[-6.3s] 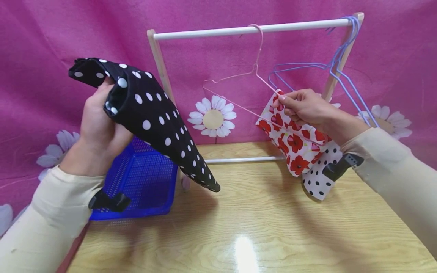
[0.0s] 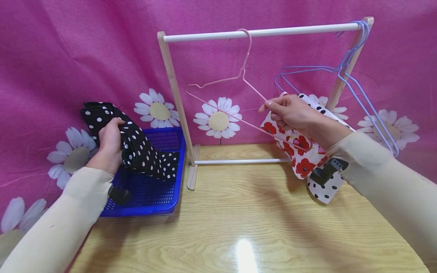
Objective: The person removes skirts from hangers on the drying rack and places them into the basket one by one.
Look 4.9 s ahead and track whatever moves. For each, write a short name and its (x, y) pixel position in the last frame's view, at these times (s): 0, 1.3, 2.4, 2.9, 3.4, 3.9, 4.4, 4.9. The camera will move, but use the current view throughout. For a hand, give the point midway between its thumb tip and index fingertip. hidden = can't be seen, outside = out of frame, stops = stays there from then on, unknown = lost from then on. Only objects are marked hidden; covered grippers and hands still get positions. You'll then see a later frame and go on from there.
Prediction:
black skirt with white polka dots: (133, 146) (149, 159) (153, 156) (152, 161) (148, 163) (146, 157) (148, 159) (150, 160)
pink wire hanger: (244, 82) (238, 82) (236, 83) (236, 83) (236, 84) (232, 83) (228, 84) (223, 83)
left hand: (130, 123) (151, 135) (152, 136) (155, 128) (159, 138) (165, 157) (165, 165) (164, 169)
right hand: (263, 110) (256, 110) (255, 110) (254, 111) (253, 111) (250, 111) (246, 111) (242, 111)

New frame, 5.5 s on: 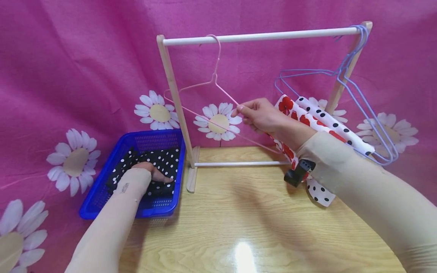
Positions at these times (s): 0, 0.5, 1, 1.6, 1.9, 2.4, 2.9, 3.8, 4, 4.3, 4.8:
pink wire hanger: (218, 86) (211, 87) (207, 87) (200, 87) (198, 87) (190, 87) stops
left hand: (166, 174) (166, 176) (167, 177) (167, 176) (166, 177) (166, 175) (165, 176) (162, 167) (163, 163) (168, 154) (173, 148)
right hand: (236, 114) (231, 113) (227, 112) (219, 113) (216, 114) (209, 113) (206, 115) (213, 110) (217, 112) (221, 115) (227, 118)

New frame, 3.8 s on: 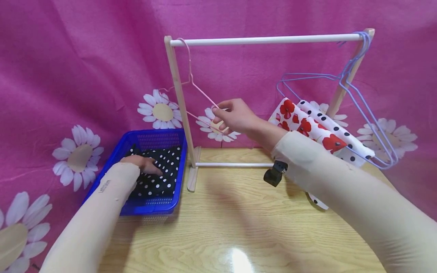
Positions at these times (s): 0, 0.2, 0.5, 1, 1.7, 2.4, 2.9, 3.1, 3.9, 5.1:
left hand: (163, 165) (164, 161) (170, 153) (175, 147) (185, 144) (201, 150) (213, 156) (218, 158) (235, 167) (255, 171)
right hand: (216, 111) (220, 113) (224, 116) (229, 119) (249, 116) (262, 127) (272, 132) (277, 134) (294, 133) (345, 105)

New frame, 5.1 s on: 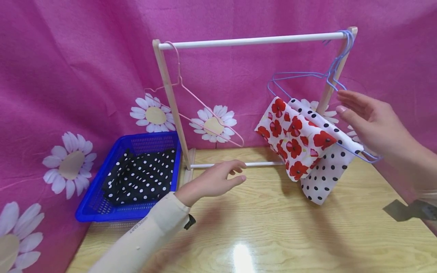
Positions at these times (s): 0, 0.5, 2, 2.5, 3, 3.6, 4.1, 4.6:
blue wire hanger: (327, 80) (327, 80) (324, 80) (325, 80) (323, 80) (319, 81) (313, 81) (305, 82)
left hand: (248, 171) (258, 172) (266, 180) (268, 175) (264, 174) (262, 174) stops
right hand: (333, 102) (341, 102) (334, 108) (333, 108) (331, 109) (329, 110) (322, 110) (315, 109)

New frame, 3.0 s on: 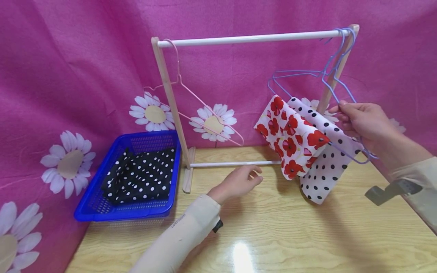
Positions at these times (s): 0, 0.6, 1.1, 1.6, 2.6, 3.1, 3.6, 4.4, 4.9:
blue wire hanger: (322, 79) (318, 79) (312, 80) (303, 80) (285, 81) (276, 81) (271, 82) (267, 82) (267, 82)
white skirt with red flowers: (289, 137) (288, 138) (284, 137) (280, 138) (263, 139) (256, 139) (252, 139) (249, 139) (246, 138)
left hand: (263, 173) (261, 173) (259, 173) (259, 172) (252, 167) (250, 165) (249, 162) (246, 157) (238, 152)
right hand: (330, 108) (328, 109) (322, 109) (314, 108) (296, 111) (288, 111) (282, 112) (278, 112) (278, 113)

